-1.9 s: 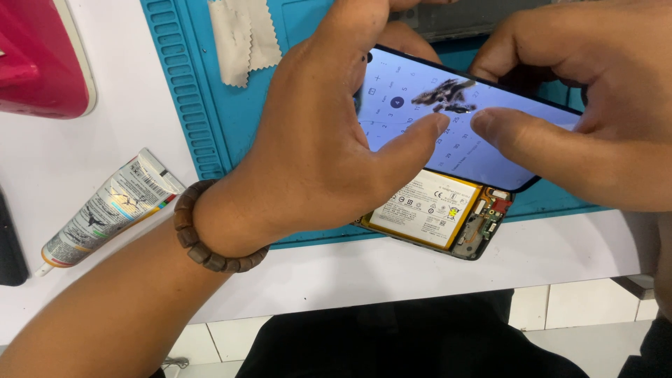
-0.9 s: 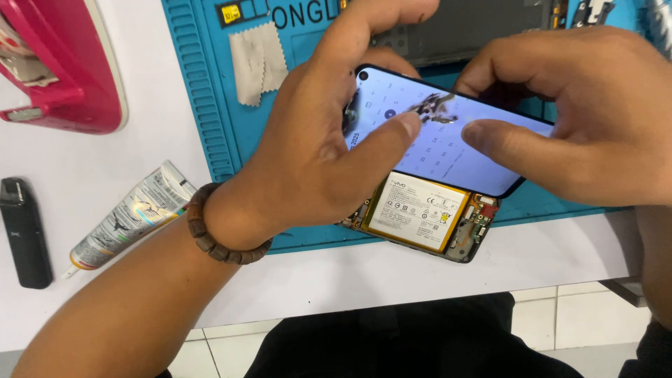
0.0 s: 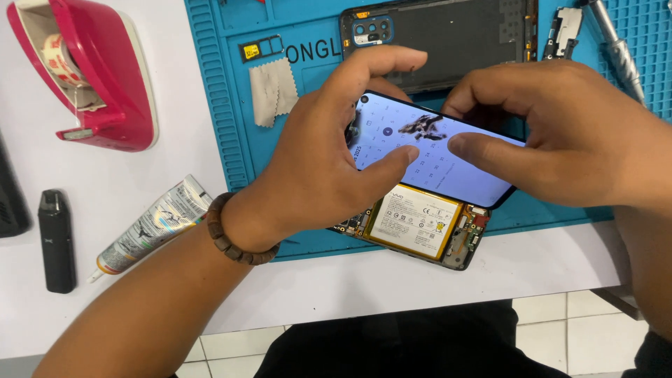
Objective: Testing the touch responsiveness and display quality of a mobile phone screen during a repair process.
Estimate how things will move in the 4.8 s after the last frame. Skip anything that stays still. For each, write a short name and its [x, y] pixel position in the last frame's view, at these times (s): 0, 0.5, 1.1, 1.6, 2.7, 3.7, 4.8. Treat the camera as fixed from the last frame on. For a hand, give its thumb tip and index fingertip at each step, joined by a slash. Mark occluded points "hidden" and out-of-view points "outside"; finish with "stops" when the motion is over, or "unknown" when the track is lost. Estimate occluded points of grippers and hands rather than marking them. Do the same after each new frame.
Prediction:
left hand: [410, 153]/[416, 61] [409, 157]/[416, 67] [413, 159]/[413, 85] [418, 157]/[417, 76] [419, 136]/[417, 67] [417, 157]/[418, 70] [424, 161]/[421, 56]
right hand: [461, 140]/[451, 131] [463, 142]/[462, 140] [463, 145]/[464, 141] [466, 150]/[465, 142] [465, 148]/[462, 140] [460, 143]/[459, 139] [455, 131]/[456, 136]

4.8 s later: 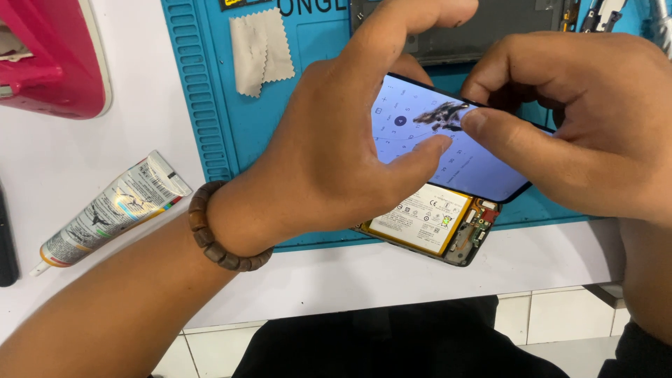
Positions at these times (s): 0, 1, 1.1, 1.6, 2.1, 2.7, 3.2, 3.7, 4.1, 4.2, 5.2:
left hand: [443, 147]/[458, 10] [412, 136]/[451, 14] [412, 131]/[451, 15] [419, 126]/[449, 25] [411, 114]/[444, 10] [412, 122]/[448, 19] [418, 133]/[451, 16] [418, 134]/[454, 30] [418, 136]/[455, 31] [418, 137]/[452, 22] [450, 111]/[462, 26]
right hand: [477, 111]/[477, 118] [477, 132]/[474, 113] [475, 132]/[474, 115] [472, 130]/[472, 116] [455, 126]/[467, 108] [455, 125]/[466, 118] [455, 127]/[460, 116] [447, 125]/[457, 118] [449, 126]/[460, 120] [457, 130]/[461, 115] [479, 117]/[481, 115]

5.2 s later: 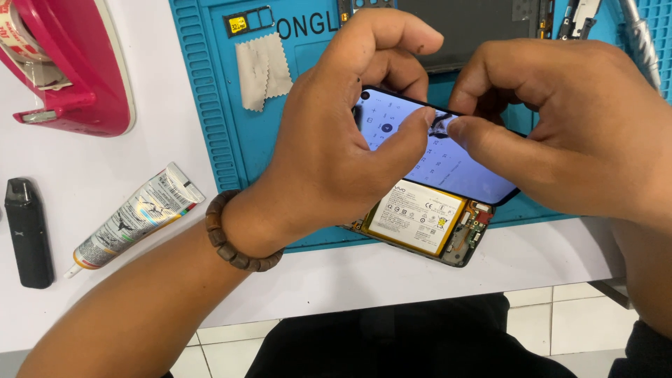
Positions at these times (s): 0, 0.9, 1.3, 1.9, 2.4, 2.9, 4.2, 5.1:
left hand: [427, 117]/[429, 44] [422, 130]/[437, 54] [417, 132]/[431, 32] [419, 136]/[435, 55] [422, 131]/[437, 30] [424, 127]/[440, 49] [429, 133]/[442, 39] [429, 135]/[440, 64]

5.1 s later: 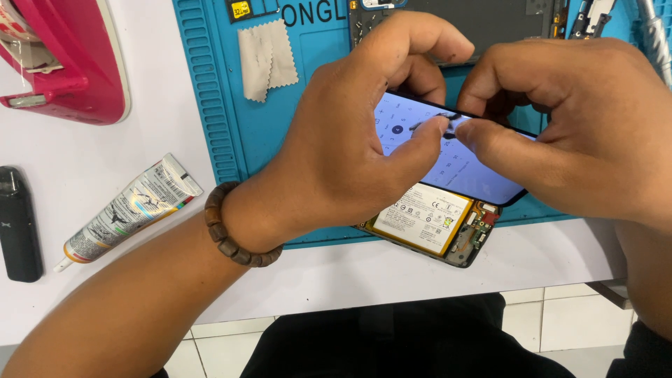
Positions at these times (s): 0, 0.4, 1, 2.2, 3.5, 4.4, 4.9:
left hand: [441, 130]/[458, 55] [438, 144]/[467, 29] [435, 150]/[469, 37] [438, 148]/[465, 57] [437, 149]/[465, 64] [438, 154]/[470, 45] [436, 151]/[464, 66]
right hand: [467, 127]/[474, 125] [479, 139]/[474, 133] [470, 149]/[471, 141] [470, 146]/[475, 141] stops

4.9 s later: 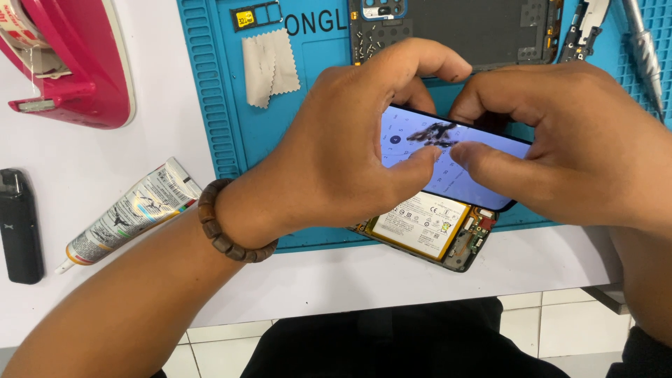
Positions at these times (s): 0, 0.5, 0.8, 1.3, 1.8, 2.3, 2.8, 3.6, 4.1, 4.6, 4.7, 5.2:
left hand: [433, 157]/[461, 75] [433, 157]/[461, 77] [434, 159]/[464, 63] [431, 158]/[463, 71] [431, 158]/[463, 78] [430, 161]/[467, 54] [432, 158]/[463, 76] [437, 157]/[467, 52] [433, 162]/[463, 71] [428, 160]/[464, 56] [428, 160]/[464, 56] [431, 161]/[459, 76]
right hand: [468, 149]/[469, 144] [469, 148]/[466, 145] [474, 149]/[463, 144] [473, 149]/[461, 142] [471, 147]/[460, 143] [469, 156]/[461, 143] [461, 155]/[455, 142] [458, 155]/[456, 138] [456, 158]/[452, 140] [462, 158]/[457, 142] [462, 157]/[458, 144] [462, 158]/[452, 141]

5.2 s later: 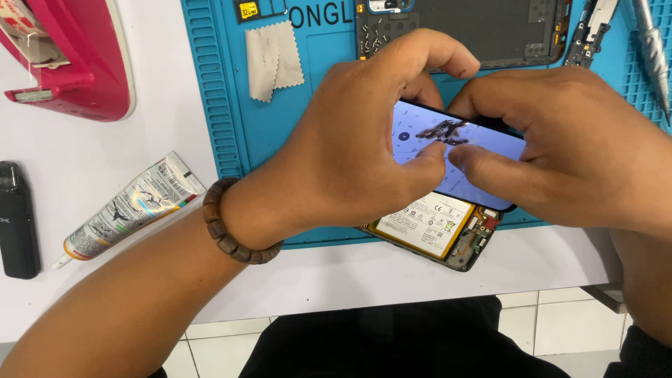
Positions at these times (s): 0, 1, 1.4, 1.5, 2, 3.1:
left hand: [438, 157]/[469, 71] [442, 158]/[475, 56] [442, 159]/[473, 61] [441, 159]/[473, 63] [440, 158]/[471, 64] [427, 153]/[469, 47]
right hand: [467, 155]/[457, 138] [464, 154]/[462, 143] [463, 156]/[463, 145] [463, 157]/[462, 144] [463, 156]/[462, 145] [475, 152]/[474, 146]

